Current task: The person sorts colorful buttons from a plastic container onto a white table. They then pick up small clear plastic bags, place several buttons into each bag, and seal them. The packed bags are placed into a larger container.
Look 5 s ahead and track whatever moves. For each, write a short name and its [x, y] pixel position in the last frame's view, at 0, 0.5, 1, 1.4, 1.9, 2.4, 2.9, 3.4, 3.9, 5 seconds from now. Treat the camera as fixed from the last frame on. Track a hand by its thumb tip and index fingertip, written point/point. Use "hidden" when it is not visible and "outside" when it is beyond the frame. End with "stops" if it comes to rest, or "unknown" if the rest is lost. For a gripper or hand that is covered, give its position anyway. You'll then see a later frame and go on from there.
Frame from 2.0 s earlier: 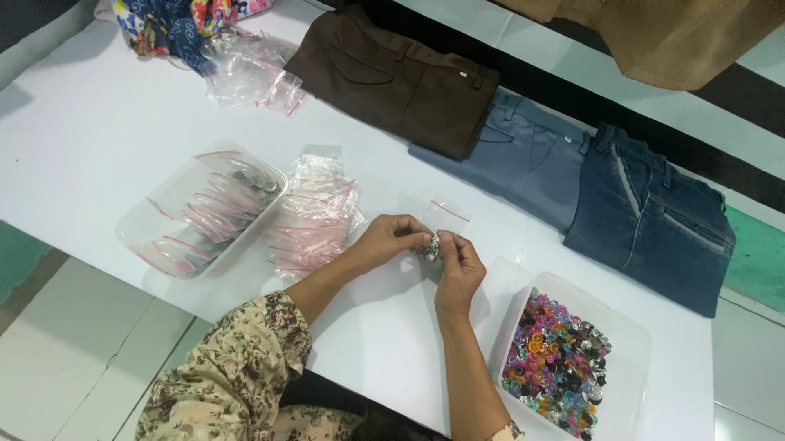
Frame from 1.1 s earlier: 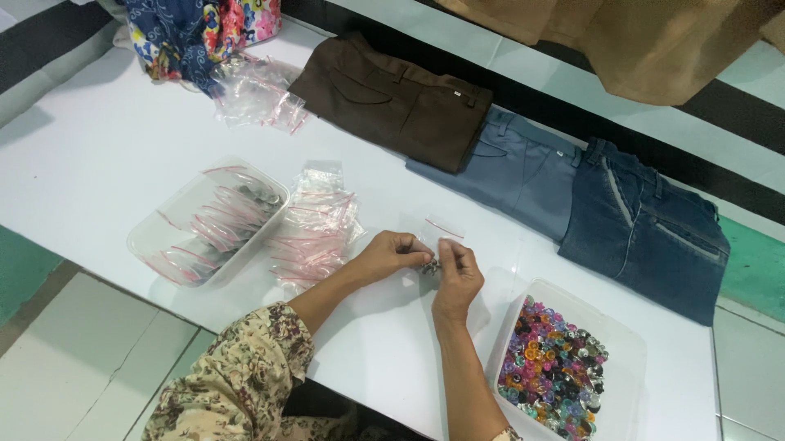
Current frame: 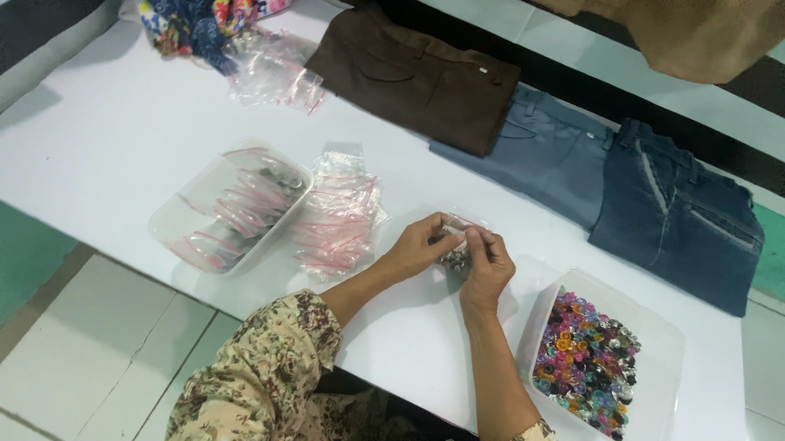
small zip bag filled with buttons: [459, 245] [450, 239] [447, 239] [450, 239] [455, 250] [472, 265] [524, 281] [373, 167] [296, 200] [323, 220]
left hand: [465, 238]/[466, 231] [453, 225]/[452, 220] [446, 225]/[447, 219] [444, 224]/[445, 222] [453, 234]/[455, 232] [471, 247]/[473, 243] [388, 413]/[427, 392] [302, 221]/[311, 209] [280, 215]/[288, 209] [288, 241]/[298, 174]
right hand: [471, 228]/[470, 235] [460, 227]/[456, 229] [455, 235]/[451, 242] [459, 237]/[457, 243] [458, 240]/[458, 246] [484, 254]/[482, 251] [541, 271]/[538, 269] [395, 165]/[392, 157] [305, 196]/[297, 189] [381, 232]/[380, 204]

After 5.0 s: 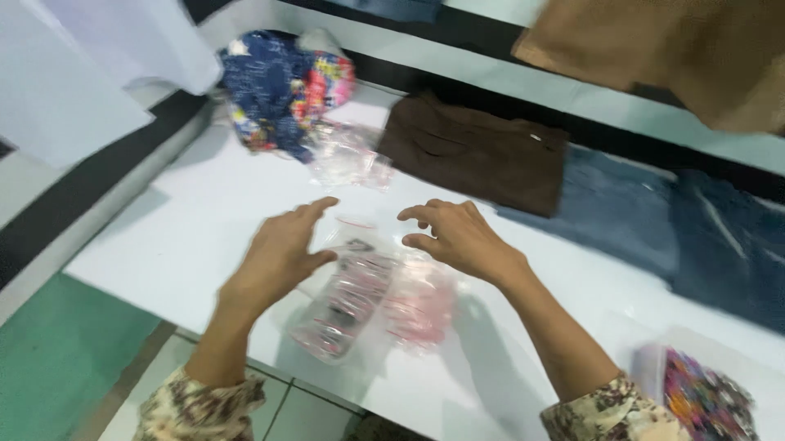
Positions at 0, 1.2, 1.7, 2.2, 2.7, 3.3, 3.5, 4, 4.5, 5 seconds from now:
dark brown button: hidden hidden hidden hidden hidden hidden hidden [762, 416] [537, 302] [529, 305]
dark gray button: hidden hidden hidden hidden hidden hidden hidden [748, 403] [545, 306] [536, 311]
left hand: [329, 257]/[334, 201] [664, 389]/[666, 389] [660, 438]/[644, 429] [656, 416]/[680, 423] [683, 423]/[686, 421] [707, 434]/[723, 424] outside/[717, 438] [760, 417]/[762, 403] [534, 305]/[533, 300] [537, 302]/[537, 291]
right hand: [408, 240]/[404, 219] outside/[739, 423] outside outside/[737, 420] outside/[723, 440] [765, 427]/[752, 418] [770, 423]/[758, 416] [767, 406]/[765, 399] [560, 309]/[554, 310] [566, 307]/[563, 299]

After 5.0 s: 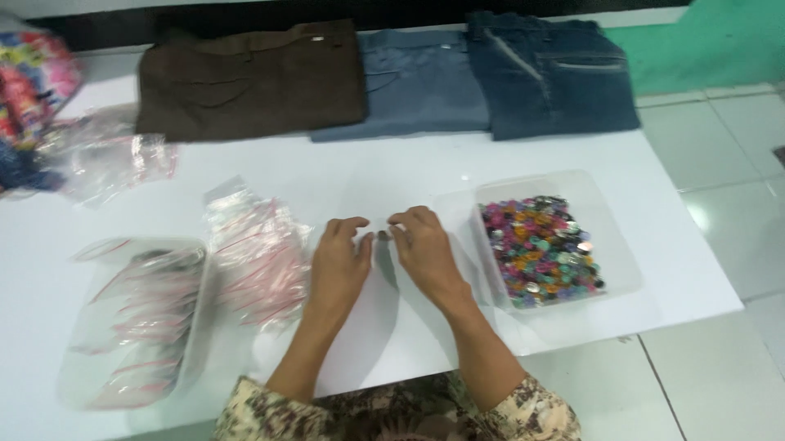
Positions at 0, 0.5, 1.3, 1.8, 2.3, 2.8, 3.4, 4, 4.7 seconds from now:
pale brown button: hidden hidden hidden [543, 242] [379, 261] [370, 257] stops
gray button: hidden hidden hidden [560, 244] [395, 252] [381, 255] [393, 254] stops
left hand: [366, 236]/[365, 225] [538, 250]/[548, 249] [541, 253]/[543, 240] [551, 244]/[536, 233] [375, 266]/[373, 261] [360, 261]/[359, 255] [364, 250]/[369, 244] [514, 239]/[526, 228] [510, 230]/[520, 216]
right hand: [395, 227]/[391, 220] [581, 263]/[576, 253] [583, 278]/[573, 262] [560, 250]/[564, 243] [396, 254]/[387, 246] [384, 255]/[377, 247] [396, 252]/[390, 241] [591, 235]/[586, 227] [572, 236]/[574, 232]

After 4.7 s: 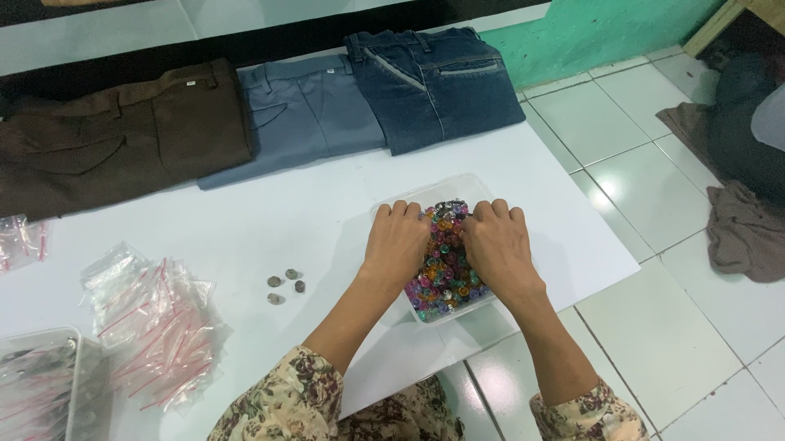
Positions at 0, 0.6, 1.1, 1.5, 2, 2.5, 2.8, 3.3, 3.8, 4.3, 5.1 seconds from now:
dark brown button: hidden hidden [407, 240] [292, 322] [293, 330] [288, 327] stops
gray-brown button: hidden hidden [441, 227] [325, 316] [322, 317] [310, 317] [307, 317] stops
brown button: hidden hidden hidden hidden hidden hidden hidden hidden hidden [413, 259] [267, 361]
left hand: [410, 243]/[416, 227] [421, 235]/[420, 231] [396, 246]/[388, 243] [279, 332]/[272, 333] [278, 340]/[272, 336] [276, 328]/[276, 327] [373, 283]/[373, 272] [398, 258]/[401, 254] [401, 256]/[404, 248] [412, 263]/[406, 260] [273, 364]/[267, 376]
right hand: [467, 236]/[469, 232] [460, 227]/[461, 227] [429, 235]/[434, 231] [305, 330]/[298, 326] [303, 329]/[301, 325] [312, 340]/[302, 331] [400, 275]/[392, 264] [451, 226]/[447, 221] [459, 228]/[452, 224] [456, 221]/[449, 217] [301, 358]/[292, 350]

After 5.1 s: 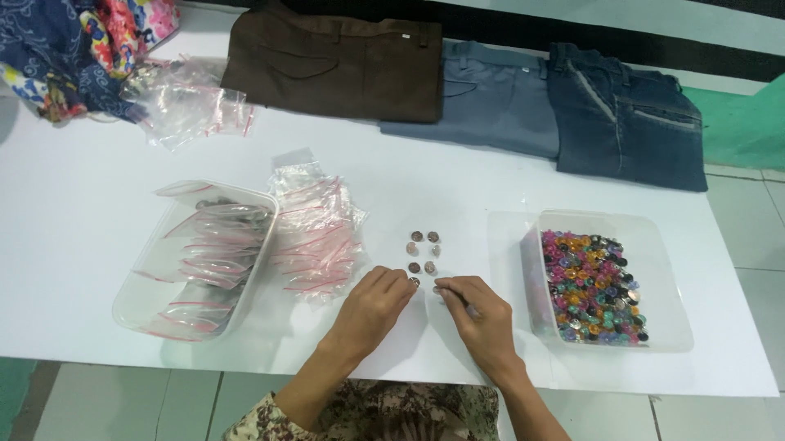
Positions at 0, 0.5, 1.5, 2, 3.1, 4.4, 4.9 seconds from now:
brown button: [413, 282] [411, 288] [404, 286] [400, 295] stops
gray button: [438, 289] [429, 292] [429, 285] [421, 289] stops
left hand: [412, 287]/[404, 294] [409, 293]/[404, 292] [402, 285]/[402, 277] [563, 299]/[575, 288] [611, 284]/[616, 281] [393, 219]/[394, 209] [327, 261]/[308, 240]
right hand: [443, 293]/[437, 282] [432, 294]/[425, 281] [444, 296]/[437, 282] [612, 327]/[609, 310] [650, 300]/[648, 294] [416, 218]/[417, 210] [286, 222]/[287, 202]

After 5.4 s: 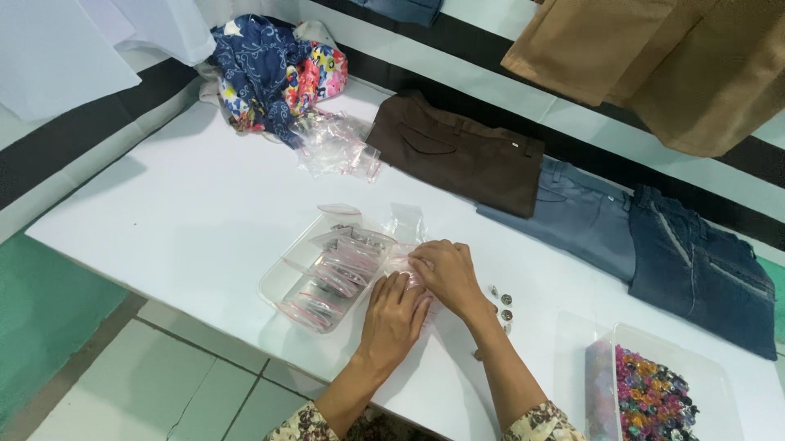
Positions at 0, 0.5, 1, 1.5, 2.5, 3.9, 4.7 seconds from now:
empty clear zip bag: [411, 267] [492, 270] [537, 290] [529, 285] [534, 283] [517, 275] [515, 275]
left hand: [426, 297]/[420, 289] [469, 286]/[465, 257] [525, 279]/[520, 276] [518, 282]/[518, 278] [537, 292]/[535, 262] [526, 287]/[521, 260] [527, 279]/[521, 255]
right hand: [416, 259]/[409, 260] [524, 284]/[512, 281] [567, 290]/[561, 277] [535, 291]/[539, 281] [570, 284]/[560, 279] [535, 271]/[531, 260] [536, 268]/[532, 263]

